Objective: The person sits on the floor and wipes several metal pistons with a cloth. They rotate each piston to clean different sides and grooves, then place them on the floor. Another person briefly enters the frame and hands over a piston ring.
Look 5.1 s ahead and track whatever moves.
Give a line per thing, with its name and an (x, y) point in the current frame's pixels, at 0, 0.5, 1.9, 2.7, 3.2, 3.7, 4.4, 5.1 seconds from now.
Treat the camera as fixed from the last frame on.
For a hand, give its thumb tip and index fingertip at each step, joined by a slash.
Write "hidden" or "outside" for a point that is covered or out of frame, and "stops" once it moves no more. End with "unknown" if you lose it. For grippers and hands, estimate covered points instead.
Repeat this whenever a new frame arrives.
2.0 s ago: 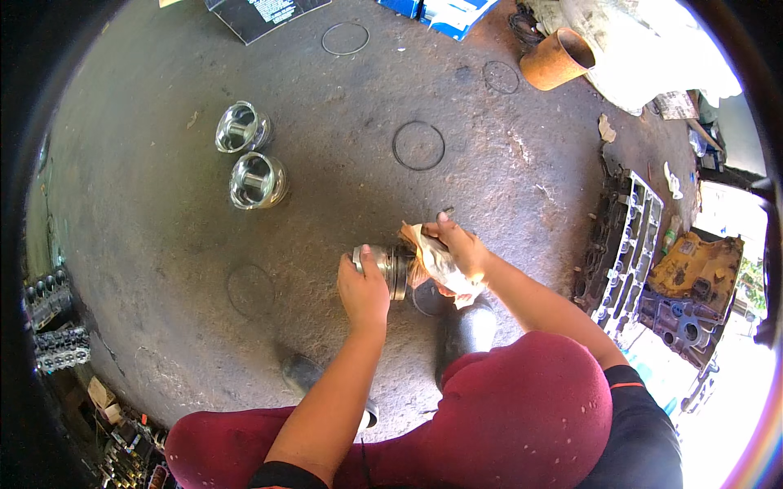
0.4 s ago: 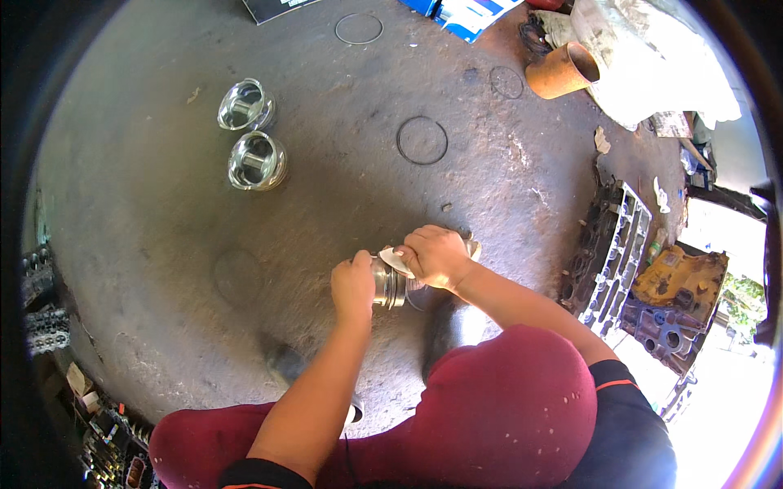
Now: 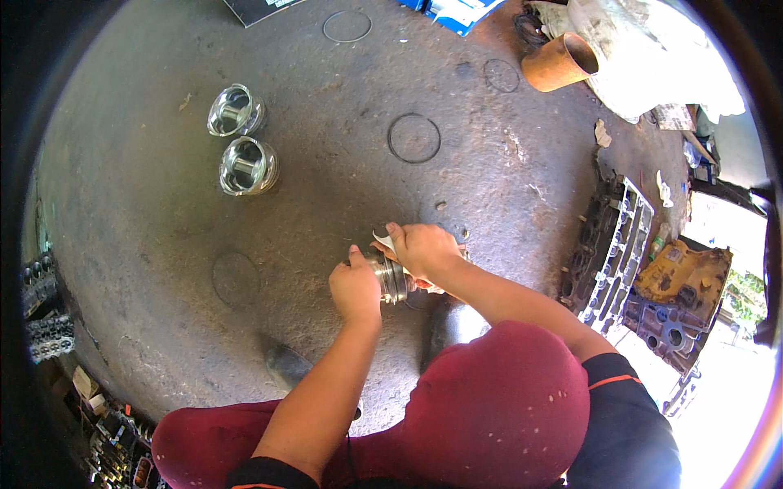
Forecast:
metal piston: (387, 279) (394, 279) (397, 280) (389, 294) (397, 278) (395, 266) (398, 272) (381, 254)
stained white and orange cloth: (391, 249) (397, 250) (404, 249) (409, 271) (411, 256) (423, 272) (423, 263) (416, 262)
left hand: (353, 245)/(362, 271) (363, 249)/(369, 272) (374, 255)/(375, 270) (371, 286)/(378, 289) (368, 249)/(367, 265) (378, 230)/(373, 246) (377, 233)/(376, 258) (354, 225)/(358, 245)
right hand: (391, 226)/(405, 249) (399, 230)/(413, 253) (409, 228)/(421, 252) (410, 252)/(417, 263) (408, 258)/(425, 254) (412, 233)/(422, 246) (422, 267)/(433, 256) (416, 276)/(432, 258)

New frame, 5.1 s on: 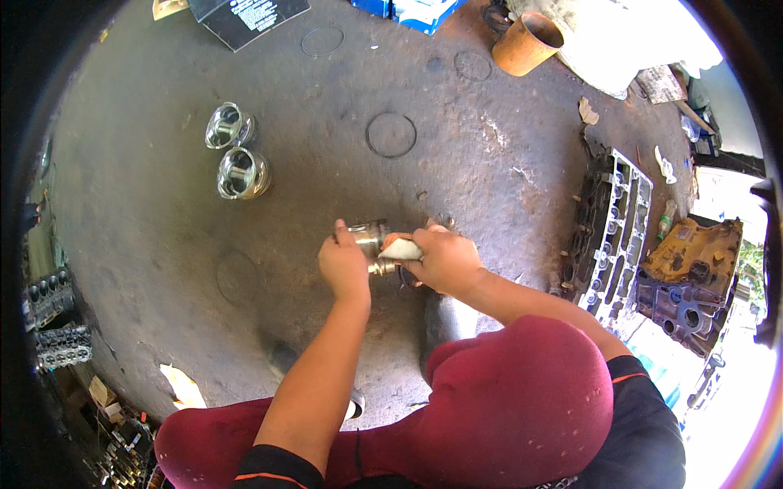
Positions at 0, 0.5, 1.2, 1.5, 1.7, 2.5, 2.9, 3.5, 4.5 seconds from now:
metal piston: (369, 247) (375, 226) (389, 217) (374, 211) (350, 215) (353, 214) (359, 215) (364, 208) (369, 209)
stained white and orange cloth: (401, 251) (401, 231) (414, 221) (444, 234) (426, 223) (381, 204) (392, 212) (399, 212) (400, 216)
left hand: (341, 221)/(349, 241) (360, 200)/(365, 211) (385, 187)/(381, 202) (359, 176)/(358, 187) (332, 182)/(331, 193) (337, 202)/(337, 205) (345, 203)/(338, 206) (355, 186)/(354, 197) (355, 172)/(349, 190)
right hand: (401, 264)/(418, 247) (401, 238)/(412, 228) (413, 221)/(419, 207) (438, 205)/(436, 199) (426, 225)/(424, 213) (388, 209)/(398, 198) (386, 200)/(401, 191) (399, 214)/(393, 205) (393, 207)/(380, 200)

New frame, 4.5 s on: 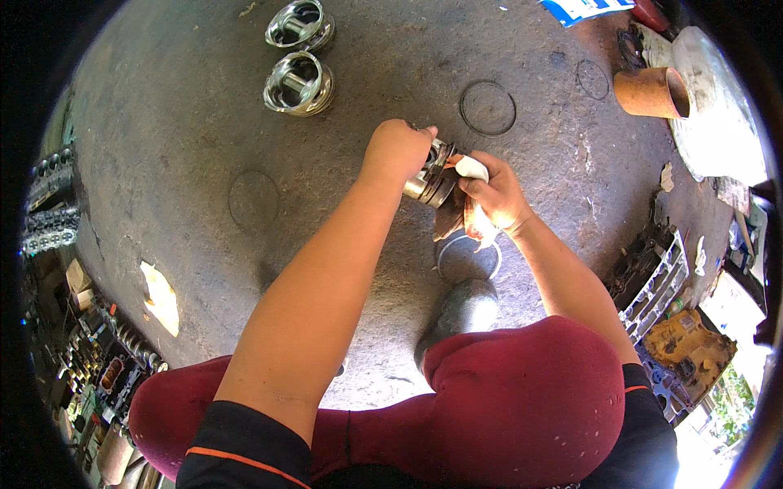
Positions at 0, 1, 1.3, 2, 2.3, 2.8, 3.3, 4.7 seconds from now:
metal piston: (431, 174) (424, 172) (430, 166) (430, 169) (425, 170) (439, 202) (407, 217) (422, 231)
stained white and orange cloth: (465, 199) (468, 206) (474, 199) (476, 195) (471, 187) (482, 210) (444, 207) (443, 204)
left hand: (432, 129)/(414, 144) (440, 143)/(425, 146) (445, 174)/(435, 151) (445, 192)/(430, 155) (439, 193)/(424, 155) (442, 236)/(436, 184) (407, 168)/(389, 190) (404, 203)/(401, 217)
right hand: (462, 187)/(449, 173) (461, 190)/(445, 175) (465, 177)/(450, 166) (475, 195)/(469, 186) (477, 198)/(476, 186) (467, 176)/(470, 168) (451, 218)/(460, 201) (460, 214)/(463, 203)

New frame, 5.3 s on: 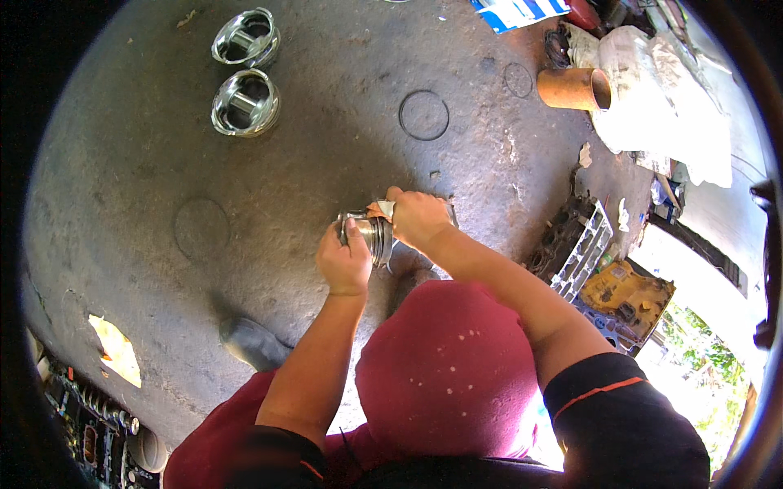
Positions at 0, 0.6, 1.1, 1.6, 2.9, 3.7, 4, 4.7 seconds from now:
metal piston: (371, 240) (362, 248) (360, 246) (369, 256) (374, 209) (365, 205) (376, 198) (372, 196)
stained white and orange cloth: (383, 210) (399, 213) (375, 216) (379, 219) (418, 230) (413, 224) (415, 222) (420, 222)
left hand: (353, 225)/(351, 231) (344, 244)/(343, 249) (341, 222)/(337, 233) (366, 265)/(361, 252) (373, 242)/(368, 220) (357, 218)/(330, 195) (376, 225)/(374, 171) (373, 215)/(360, 175)
right hand: (394, 217)/(398, 206) (405, 222)/(411, 206) (395, 224)/(396, 207) (389, 227)/(394, 215) (407, 203)/(381, 193) (387, 214)/(387, 177) (387, 201)/(394, 170) (423, 198)/(402, 189)

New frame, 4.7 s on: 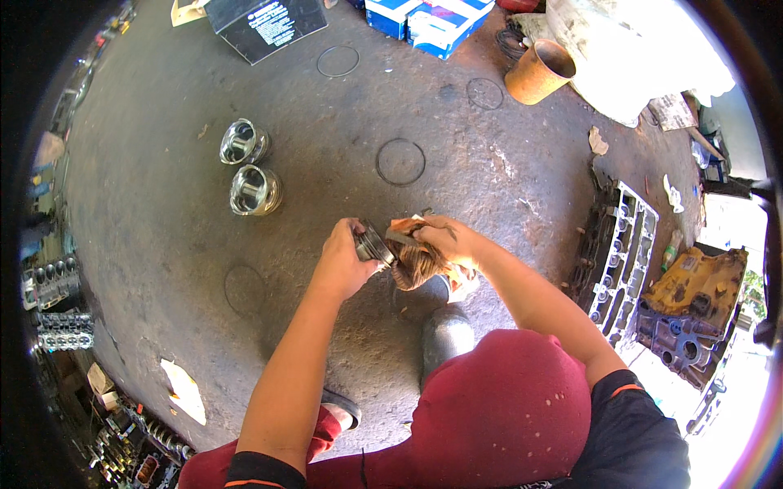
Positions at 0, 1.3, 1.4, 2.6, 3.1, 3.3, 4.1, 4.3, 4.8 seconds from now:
metal piston: (372, 246) (370, 252) (369, 251) (359, 222) (360, 249) (361, 249) (300, 281) (255, 291) (235, 282)
stained white and orange cloth: (421, 260) (407, 275) (407, 275) (405, 246) (408, 265) (410, 264) (440, 238) (432, 234) (462, 225)
left hand: (377, 262)/(357, 229) (371, 277)/(372, 231) (370, 277)/(372, 230) (352, 251)/(352, 185) (356, 284)/(354, 216) (362, 287)/(347, 219) (301, 288)/(295, 260) (265, 296)/(254, 276) (281, 212)/(270, 199)
right hand: (415, 236)/(398, 233) (389, 244)/(381, 242) (388, 244)/(381, 242) (393, 243)/(387, 238) (399, 271)/(394, 263) (385, 266)/(380, 260) (437, 219)/(440, 216) (436, 214)/(439, 208) (470, 199)/(467, 187)

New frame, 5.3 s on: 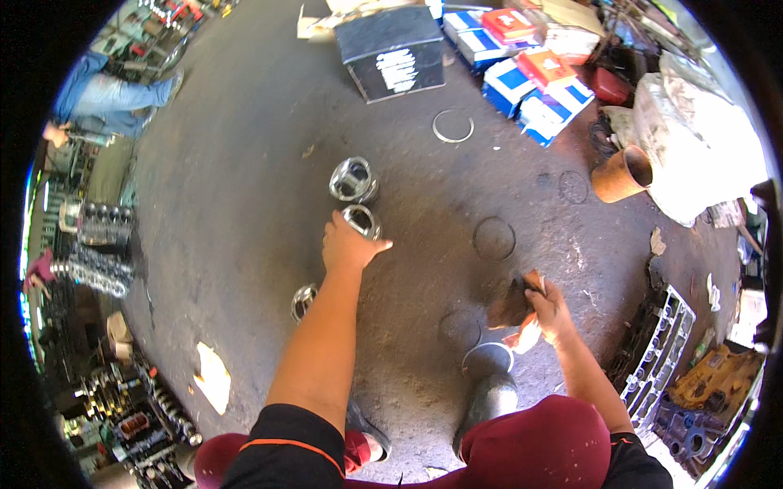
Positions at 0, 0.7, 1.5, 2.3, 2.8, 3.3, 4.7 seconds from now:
metal piston: (361, 224) (407, 304) (454, 317) (445, 320) (431, 314) (439, 321) (442, 322)
stained white and orange cloth: (517, 313) (489, 328) (525, 313) stops
left hand: (385, 245)/(336, 218) (413, 316)/(377, 285) (437, 334)/(435, 297) (421, 327)/(456, 304) (417, 349)/(400, 286) (431, 338)/(422, 306) (432, 340)/(435, 293)
right hand: (526, 293)/(521, 281) (496, 301)/(506, 293) (465, 336)/(465, 292) (450, 334)/(454, 287) (451, 335)/(451, 285) (458, 341)/(455, 300) (465, 338)/(444, 296)

